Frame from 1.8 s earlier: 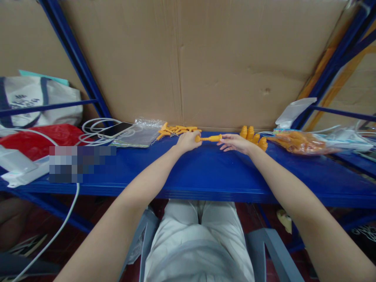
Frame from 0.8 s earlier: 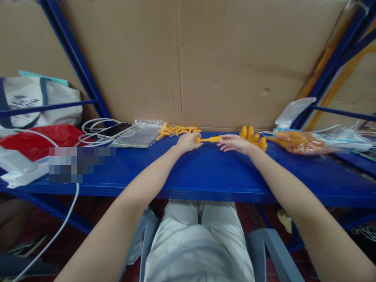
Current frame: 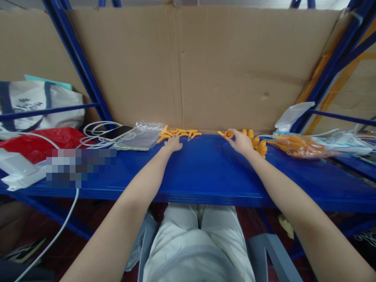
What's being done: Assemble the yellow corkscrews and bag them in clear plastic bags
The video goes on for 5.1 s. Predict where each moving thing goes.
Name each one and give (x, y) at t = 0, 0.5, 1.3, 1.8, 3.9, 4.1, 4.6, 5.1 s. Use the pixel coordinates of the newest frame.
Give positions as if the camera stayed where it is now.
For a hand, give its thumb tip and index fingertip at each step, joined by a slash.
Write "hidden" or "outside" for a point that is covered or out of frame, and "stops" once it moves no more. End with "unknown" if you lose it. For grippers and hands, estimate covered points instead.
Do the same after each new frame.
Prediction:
yellow T-handle corkscrew: (194, 135) (194, 135) (196, 136) (196, 136) (210, 146) (209, 147) (210, 147) (205, 148)
yellow plastic corkscrew sleeve: (263, 151) (263, 151) (263, 151) (263, 151) (229, 149) (223, 147) (223, 147) (225, 146)
left hand: (181, 143)/(181, 135) (190, 144)/(191, 139) (194, 147)/(196, 145) (195, 146)/(198, 144) (203, 147)/(212, 146) (199, 147)/(209, 144) (203, 147)/(203, 146) (201, 147)/(204, 146)
right hand: (227, 138)/(226, 131) (228, 144)/(226, 141) (256, 132)/(259, 133) (256, 142)/(259, 140) (223, 151)/(221, 145) (219, 152)/(217, 147) (220, 151)/(221, 152) (222, 150)/(225, 150)

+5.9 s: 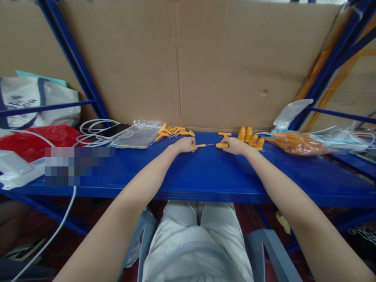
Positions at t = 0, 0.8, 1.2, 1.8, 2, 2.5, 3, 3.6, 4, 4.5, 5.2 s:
yellow plastic corkscrew sleeve: (222, 146) (219, 145) (224, 145) (218, 145) (217, 144) (217, 142) stops
left hand: (196, 147)/(194, 148) (198, 148)/(196, 148) (199, 147)/(197, 147) (200, 146)/(201, 141) stops
right hand: (224, 149)/(219, 146) (220, 147)/(214, 142) (225, 145)/(219, 143) (218, 148)/(211, 143) (217, 145)/(212, 140) (220, 140)/(217, 139) (220, 136)/(220, 142) (220, 131)/(220, 145) (218, 141)/(217, 140) (219, 133)/(220, 145) (218, 141)/(219, 141)

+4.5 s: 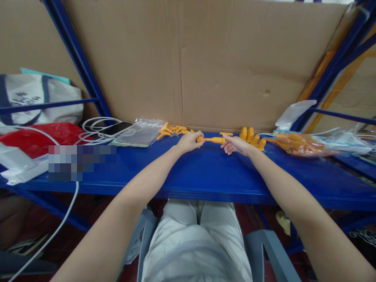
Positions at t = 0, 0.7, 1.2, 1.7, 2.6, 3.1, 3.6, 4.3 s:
yellow T-handle corkscrew: (205, 139) (205, 140) (213, 129) (216, 133) (218, 136) stops
yellow plastic corkscrew sleeve: (219, 140) (218, 141) (225, 131) (224, 134) (223, 140) stops
left hand: (201, 141)/(202, 139) (201, 142)/(202, 139) (192, 137)/(191, 126) (183, 138)/(181, 133) (185, 139)/(187, 136) (185, 138)/(186, 135) (194, 141)/(194, 141) (205, 144)/(207, 147)
right hand: (221, 133)/(221, 145) (219, 140)/(220, 141) (224, 132)/(226, 130) (223, 137)/(219, 135) (223, 143)/(223, 136) (222, 144)/(222, 137) (222, 144)/(222, 138) (234, 137)/(237, 131)

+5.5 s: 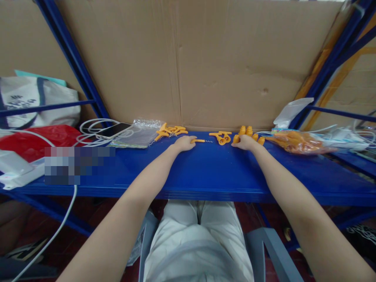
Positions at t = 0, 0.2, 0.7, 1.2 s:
yellow plastic corkscrew sleeve: (237, 139) (232, 140) (221, 141) (220, 141)
right hand: (231, 144)/(232, 140) (230, 143)/(229, 139) (221, 143)/(219, 138) (221, 143)/(218, 138)

